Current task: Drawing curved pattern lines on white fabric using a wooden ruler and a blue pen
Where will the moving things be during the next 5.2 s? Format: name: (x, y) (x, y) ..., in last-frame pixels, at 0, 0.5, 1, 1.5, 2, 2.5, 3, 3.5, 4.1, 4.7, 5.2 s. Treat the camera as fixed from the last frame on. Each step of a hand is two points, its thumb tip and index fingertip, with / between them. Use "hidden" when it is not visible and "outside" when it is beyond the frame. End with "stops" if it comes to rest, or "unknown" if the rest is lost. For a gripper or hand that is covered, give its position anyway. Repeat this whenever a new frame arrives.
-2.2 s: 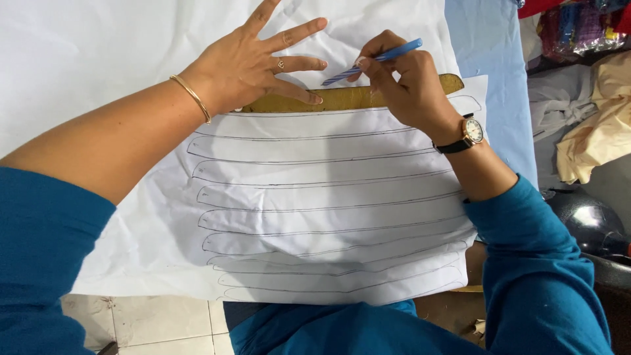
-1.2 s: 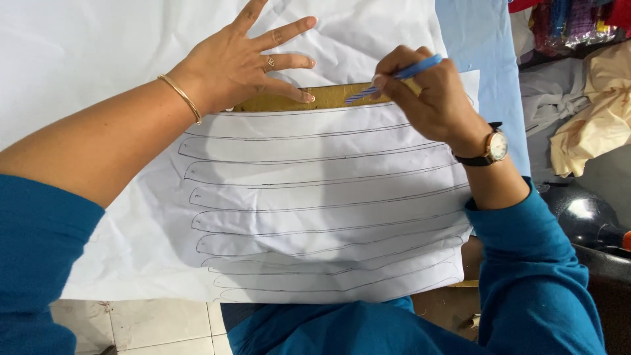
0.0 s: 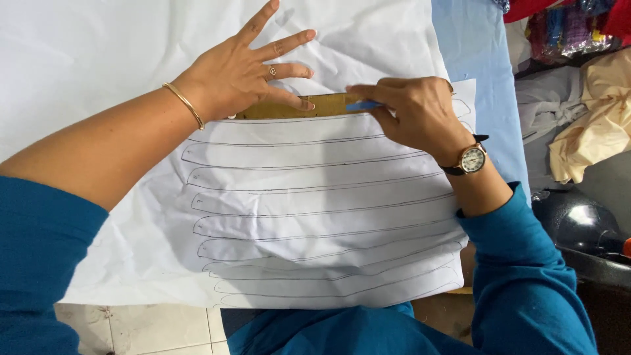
blue pen: (380, 104) (376, 108) (372, 107) (370, 104) (397, 72) (366, 59) (331, 61) (245, 72) (264, 65) (251, 63) (451, 54)
left hand: (241, 90)/(310, 109) (243, 96)/(311, 109) (291, 120)/(301, 115) (312, 139)/(307, 99) (317, 141)/(306, 99) (316, 140)/(306, 99) (314, 141)/(303, 102) (312, 141)/(302, 115) (312, 141)/(300, 111) (315, 141)/(302, 114) (317, 141)/(308, 99)
right hand: (368, 100)/(350, 88) (368, 103)/(355, 99) (367, 110)/(350, 98) (366, 108)/(352, 99) (379, 66)/(379, 75) (345, 55)/(353, 66) (309, 61)/(316, 68) (224, 75)/(237, 79) (245, 69)/(257, 75) (229, 69)/(250, 76) (431, 43)/(430, 53)

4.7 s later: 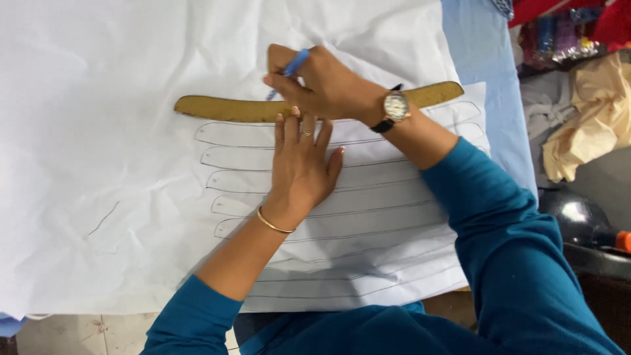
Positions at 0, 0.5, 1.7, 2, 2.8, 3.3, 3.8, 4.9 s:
blue pen: (288, 73) (478, 64) (445, 112) (461, 102) (451, 70) (421, 72) (427, 69) (436, 74)
curved wooden ruler: (320, 108) (320, 108) (343, 110) stops
left hand: (340, 147)/(328, 121) (342, 147)/(335, 107) (324, 89)/(387, 99) (334, 70)/(400, 109) (339, 72)/(406, 111) (335, 76)/(408, 110) (332, 75)/(406, 110) (330, 79)/(406, 109)
right hand: (267, 78)/(286, 85) (460, 53)/(456, 63) (425, 114)/(435, 90) (451, 107)/(437, 88) (431, 70)/(431, 77) (405, 76)/(403, 82) (408, 71)/(408, 81) (416, 75)/(414, 85)

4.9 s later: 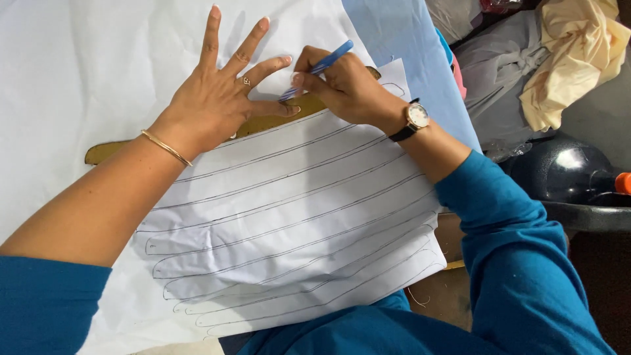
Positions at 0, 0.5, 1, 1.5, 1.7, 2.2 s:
blue pen: (317, 70) (325, 60) (367, 58) (378, 51) (378, 53) (372, 60)
left hand: (226, 95)/(302, 112) (225, 98)/(301, 112) (233, 105)/(302, 117) (240, 108)/(314, 110) (243, 109)/(309, 111) (243, 114)/(308, 112)
right hand: (294, 76)/(300, 86) (301, 63)/(309, 80) (345, 56)/(361, 64) (355, 52)/(361, 62) (358, 51)/(367, 64) (353, 58)/(367, 66)

